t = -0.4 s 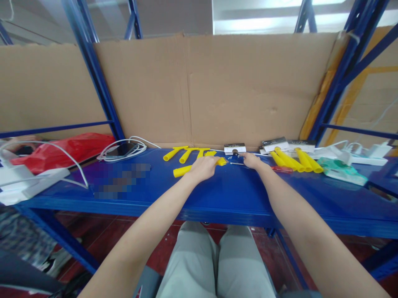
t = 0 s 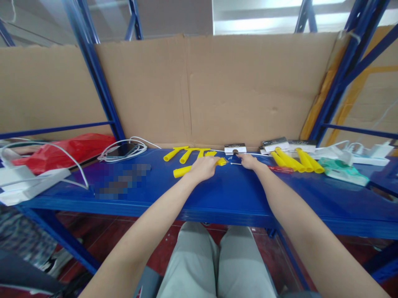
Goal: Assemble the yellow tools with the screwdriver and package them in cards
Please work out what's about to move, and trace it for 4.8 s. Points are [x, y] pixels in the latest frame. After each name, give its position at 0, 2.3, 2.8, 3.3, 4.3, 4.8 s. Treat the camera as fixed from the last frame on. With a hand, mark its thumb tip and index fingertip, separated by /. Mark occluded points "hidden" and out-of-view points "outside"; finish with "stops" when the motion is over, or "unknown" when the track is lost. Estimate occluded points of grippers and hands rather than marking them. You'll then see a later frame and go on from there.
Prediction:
yellow T-shaped scraper tool: [194, 168] hidden [208, 175] stops
right hand: [242, 160]/[235, 155] [230, 151]/[229, 149] [221, 157]/[223, 153] [220, 158]/[221, 153] [221, 159]/[221, 154] [220, 161]/[220, 156]

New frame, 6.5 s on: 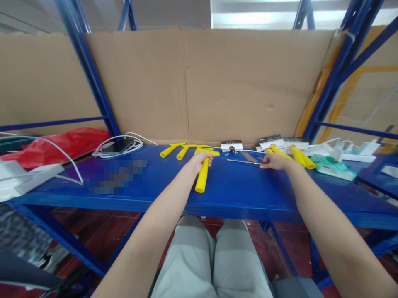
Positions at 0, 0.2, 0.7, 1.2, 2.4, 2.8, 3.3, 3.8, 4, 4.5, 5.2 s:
red-handled screwdriver: [260, 164] [258, 161] [250, 157] [251, 158] [250, 157] [247, 155] [243, 157] [242, 158] stops
left hand: [211, 156]/[212, 153] [211, 158]/[213, 156] [211, 159]/[215, 157] [212, 158]/[215, 157] [213, 158]/[214, 157] [214, 159]/[215, 158] [211, 159]/[211, 158] [209, 161]/[210, 159] [208, 160]/[209, 159] stops
right hand: [260, 166]/[262, 166] [260, 162]/[262, 163] [251, 159]/[254, 159] [251, 160]/[254, 159] [252, 159]/[255, 158] [250, 157]/[252, 156] [245, 157]/[249, 161] [249, 160]/[247, 157] [250, 159]/[246, 157] [247, 157]/[246, 157] [244, 162]/[247, 165]

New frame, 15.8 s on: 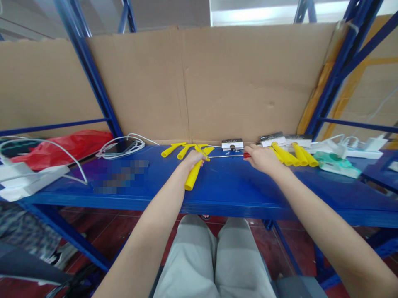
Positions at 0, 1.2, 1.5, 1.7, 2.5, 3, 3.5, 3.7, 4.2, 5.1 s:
yellow T-shaped scraper tool: [195, 170] [197, 169] [194, 166] stops
left hand: [206, 159]/[206, 158] [208, 158]/[207, 157] [205, 154]/[205, 155] [204, 151]/[203, 154] [202, 154]/[201, 156] [200, 154]/[200, 157] [202, 154]/[201, 158] stops
right hand: [246, 156]/[246, 154] [246, 148]/[248, 146] [250, 154]/[249, 151] [248, 160]/[248, 156] [243, 166]/[243, 168] [245, 165]/[244, 163] [243, 166]/[243, 167] [241, 167]/[243, 166] [241, 166]/[244, 165] [245, 165]/[244, 162]

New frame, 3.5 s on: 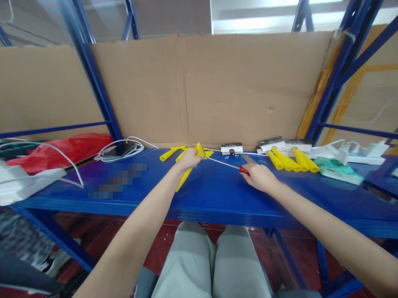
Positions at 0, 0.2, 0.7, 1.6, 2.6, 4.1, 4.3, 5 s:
left hand: [201, 158]/[200, 162] [202, 160]/[201, 163] [201, 161]/[201, 163] [202, 161]/[200, 162] [204, 157]/[202, 159] [209, 161]/[206, 162] stops
right hand: [243, 171]/[243, 172] [241, 172]/[243, 171] [241, 171]/[243, 170] [245, 170]/[244, 166] [242, 172]/[241, 171] [215, 159]/[213, 161] [214, 160]/[212, 161] [223, 159]/[220, 161]

